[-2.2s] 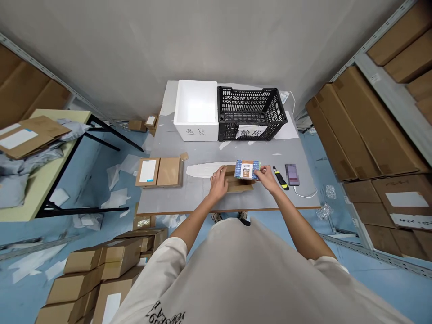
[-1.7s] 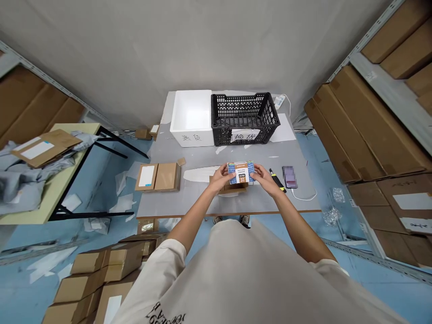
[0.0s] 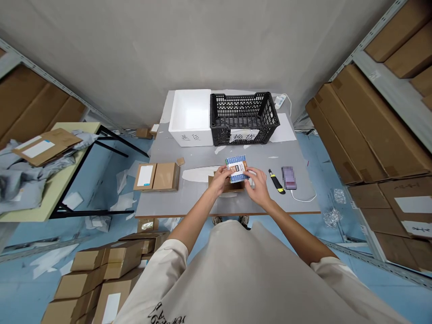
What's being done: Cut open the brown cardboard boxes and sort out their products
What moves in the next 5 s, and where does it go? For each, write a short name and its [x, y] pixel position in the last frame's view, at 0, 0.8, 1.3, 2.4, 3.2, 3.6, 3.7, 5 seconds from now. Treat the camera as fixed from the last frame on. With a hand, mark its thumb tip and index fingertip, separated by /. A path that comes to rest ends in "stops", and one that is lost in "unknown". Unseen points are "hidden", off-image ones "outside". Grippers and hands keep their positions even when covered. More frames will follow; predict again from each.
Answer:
small brown cardboard box: [229, 184] [229, 184] [229, 184] [227, 182] [226, 179] [190, 195] [168, 207] [126, 225]
colorful blue-patterned product box: [237, 169] [238, 161] [238, 129] [253, 126] stops
left hand: [235, 170]/[230, 166] [228, 165]/[224, 158] [233, 132]/[229, 130] [210, 178]/[211, 179] [216, 188]/[209, 178] [178, 209]/[171, 203] [154, 224]/[146, 220] [156, 196]/[152, 191]
right hand: [247, 182]/[242, 173] [239, 169]/[244, 163] [246, 130]/[249, 130] [243, 178]/[244, 176] [239, 180]/[239, 176] [206, 191]/[205, 188] [185, 201]/[184, 198] [170, 177]/[170, 175]

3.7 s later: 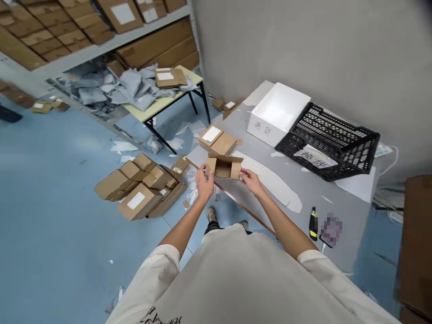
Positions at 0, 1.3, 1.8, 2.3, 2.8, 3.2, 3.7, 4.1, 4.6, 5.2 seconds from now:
small brown cardboard box: [224, 167] [169, 160] stops
taped brown cardboard box with label: [224, 144] [224, 144] [222, 146] [245, 161] [274, 187] stops
left hand: [211, 172]/[207, 164] [215, 154]/[214, 149] [223, 154]/[217, 149] [236, 166]/[235, 156] [264, 190]/[267, 180] [267, 190]/[267, 181] [273, 180]/[270, 175] [269, 180]/[267, 177] stops
right hand: [240, 172]/[238, 170] [233, 148]/[233, 146] [229, 144]/[231, 137] [252, 167]/[258, 162] [281, 201]/[286, 197] [291, 204]/[290, 201] [295, 194]/[295, 192] [294, 197]/[295, 197] stops

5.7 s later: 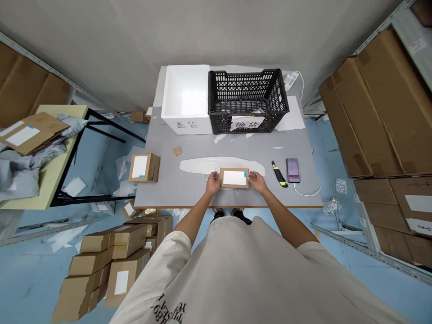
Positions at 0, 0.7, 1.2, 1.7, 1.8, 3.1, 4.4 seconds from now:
taped brown cardboard box with label: [234, 178] [238, 174] [238, 172] [227, 168] [225, 168] [217, 169] [246, 173]
left hand: [221, 178]/[218, 172] [225, 173]/[222, 170] [224, 170]/[221, 168] [227, 171]/[223, 166] [223, 171]/[219, 166] [209, 175]/[205, 168] [235, 178]/[232, 174]
right hand: [248, 178]/[249, 173] [252, 173]/[253, 170] [252, 170]/[251, 171] [236, 171]/[238, 167] [235, 171]/[237, 168] [232, 173]/[235, 173] [276, 177]/[280, 174]

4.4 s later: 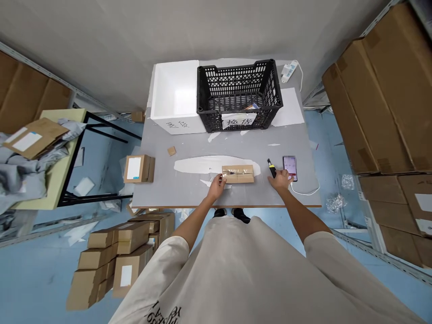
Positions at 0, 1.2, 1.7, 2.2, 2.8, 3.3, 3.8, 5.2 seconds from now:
taped brown cardboard box with label: [238, 174] [237, 174] [231, 175] [231, 175] [232, 175] [234, 175] [236, 174] [227, 177]
black and yellow utility knife: [273, 170] [251, 164] [230, 175] [229, 174] [231, 175] [245, 174] [271, 173] [251, 180]
left hand: [226, 179]/[223, 175] [224, 184]/[227, 178] [221, 192]/[228, 182] [222, 194]/[229, 182] [223, 194]/[230, 182] [224, 193]/[230, 180] [228, 191]/[232, 180] [230, 185]/[234, 178]
right hand: [271, 177]/[275, 173] [255, 166]/[251, 165] [233, 177]/[233, 174] [232, 175]/[234, 174] [232, 175]/[236, 176] [248, 175]/[253, 176] [272, 175]/[275, 178] [252, 182]/[255, 184]

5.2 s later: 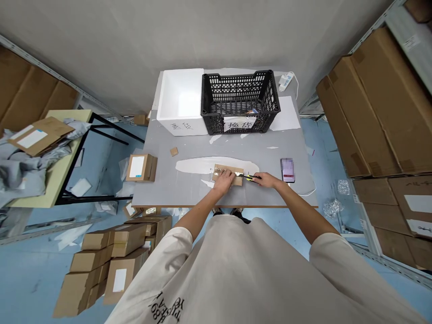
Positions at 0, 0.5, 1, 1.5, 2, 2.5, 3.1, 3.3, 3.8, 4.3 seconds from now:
black and yellow utility knife: [251, 178] [256, 184] [256, 184] [255, 185] [258, 182] [258, 182] [255, 183] [253, 181] [253, 180] [246, 167]
left hand: [230, 184]/[235, 176] [231, 184]/[235, 176] [231, 183]/[235, 176] [231, 183]/[235, 176] [232, 182]/[235, 174] [234, 182]/[236, 176] [229, 175]/[236, 168] [229, 175]/[236, 168] [230, 178]/[237, 168] [228, 184]/[229, 178]
right hand: [252, 180]/[255, 182] [252, 183]/[255, 186] [253, 184]/[255, 187] [252, 184]/[254, 188] [256, 179]/[257, 183] [257, 181]/[258, 185] [255, 185]/[252, 181] [255, 186]/[252, 179] [256, 183]/[255, 176] [246, 171]/[246, 166]

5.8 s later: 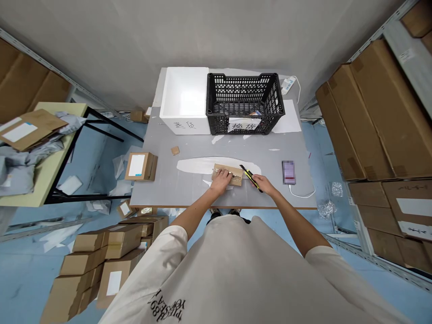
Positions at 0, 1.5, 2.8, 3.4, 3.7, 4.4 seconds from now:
black and yellow utility knife: [252, 178] [253, 186] [258, 175] [244, 174] [250, 171] [252, 174]
left hand: [224, 184]/[233, 176] [223, 184]/[233, 177] [227, 176]/[232, 165] [218, 184]/[219, 170] [222, 177]/[219, 168] [221, 176]/[216, 167]
right hand: [251, 176]/[250, 180] [254, 185]/[253, 187] [260, 181]/[260, 173] [243, 179]/[243, 174] [248, 173]/[247, 170] [250, 172]/[250, 171]

